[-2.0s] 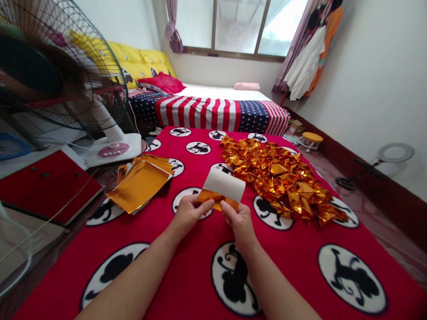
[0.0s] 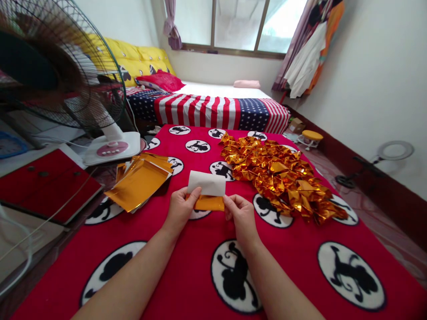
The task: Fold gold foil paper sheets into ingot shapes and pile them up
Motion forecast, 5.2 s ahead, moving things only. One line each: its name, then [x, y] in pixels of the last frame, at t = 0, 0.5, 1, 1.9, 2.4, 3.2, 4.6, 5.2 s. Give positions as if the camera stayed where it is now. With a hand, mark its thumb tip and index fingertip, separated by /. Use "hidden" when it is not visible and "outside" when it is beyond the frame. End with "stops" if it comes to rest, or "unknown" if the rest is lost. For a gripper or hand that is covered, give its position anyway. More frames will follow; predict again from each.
left hand: [201, 189]/[201, 193] [200, 186]/[200, 190] [201, 189]/[200, 197] [203, 191]/[203, 196] [205, 192]/[204, 196] [205, 192]/[204, 196] stops
right hand: [224, 196]/[227, 208] [223, 196]/[226, 208] [224, 195]/[225, 210] [222, 195]/[223, 209] [221, 196]/[221, 209] [220, 195]/[220, 208] [220, 196]/[219, 208] [228, 193]/[227, 199]

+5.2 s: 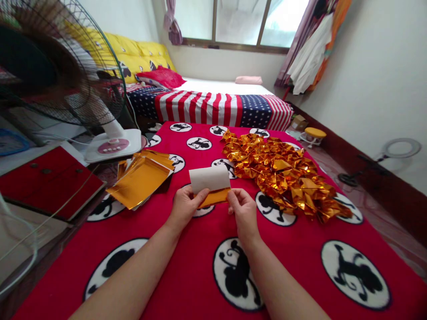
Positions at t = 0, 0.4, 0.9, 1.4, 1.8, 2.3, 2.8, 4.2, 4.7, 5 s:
gold foil paper sheet with white back: [211, 185] [214, 187] [222, 181] [219, 182] [219, 182] [222, 180] [229, 180] [216, 187] [217, 188] [216, 193]
left hand: [210, 191]/[208, 191] [215, 195]/[212, 192] [217, 197]/[208, 179] [223, 199]/[219, 200] [223, 199]/[221, 201] [220, 197]/[214, 206] [203, 185]/[204, 195] [207, 188]/[209, 189] [208, 189]/[209, 190] [208, 189]/[200, 172]
right hand: [231, 190]/[229, 197] [230, 191]/[230, 198] [236, 189]/[235, 194] [234, 191]/[234, 195] [222, 195]/[226, 203] [226, 193]/[227, 205] [236, 190]/[234, 200] [229, 193]/[228, 196] [229, 193]/[226, 197] [228, 193]/[234, 182]

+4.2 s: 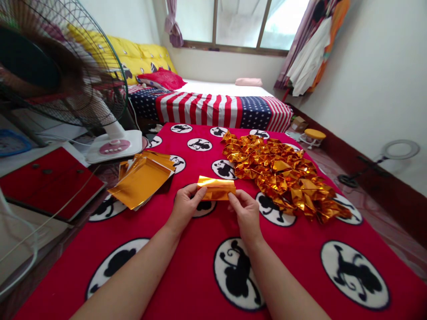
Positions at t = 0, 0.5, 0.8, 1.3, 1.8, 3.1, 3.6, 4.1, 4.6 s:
left hand: [208, 189]/[209, 190] [209, 190]/[209, 190] [209, 189]/[200, 173] [213, 199]/[213, 185] [214, 197]/[213, 192] [214, 198]/[213, 196] [213, 197]/[212, 191] [212, 197]/[211, 194] [213, 197]/[211, 196]
right hand: [229, 193]/[228, 197] [229, 193]/[227, 197] [229, 194]/[234, 183] [225, 197]/[227, 192] [222, 200]/[222, 193] [221, 200]/[221, 199] stops

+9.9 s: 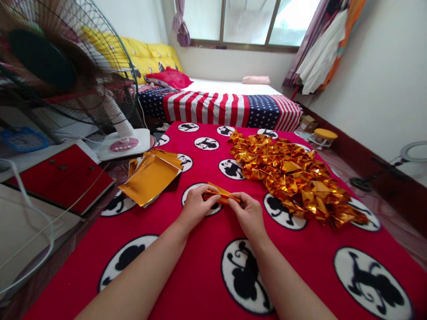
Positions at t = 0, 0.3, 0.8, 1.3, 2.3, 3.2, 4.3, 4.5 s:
right hand: [229, 199]/[228, 199] [229, 198]/[228, 199] [230, 199]/[228, 198] [229, 199]/[228, 198] [229, 199]/[228, 198] [229, 199]/[228, 198] [235, 195]/[232, 194] [237, 194]/[234, 191]

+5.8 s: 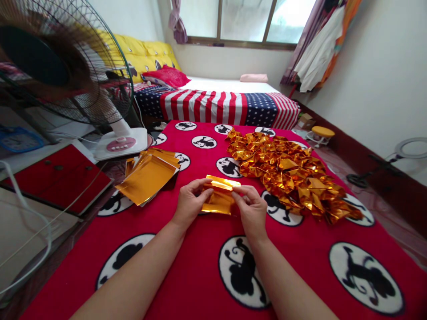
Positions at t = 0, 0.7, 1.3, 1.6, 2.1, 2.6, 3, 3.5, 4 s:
gold foil paper sheet with white back: [221, 194] [221, 196] [223, 184] [221, 182] [222, 188] [223, 180] [222, 193] [220, 196] [223, 194]
left hand: [213, 190]/[213, 182] [213, 188]/[211, 188] [207, 181]/[207, 179] [209, 185]/[208, 185] [212, 186]/[206, 172] [217, 193]/[217, 185] [218, 192]/[217, 186] [216, 191]/[215, 191] [220, 194]/[218, 184]
right hand: [234, 192]/[233, 190] [234, 191]/[233, 190] [236, 195]/[234, 193] [241, 194]/[240, 181] [237, 192]/[237, 186] [234, 193]/[233, 188] [231, 193]/[232, 186] [227, 195]/[227, 190] [228, 195]/[227, 193]

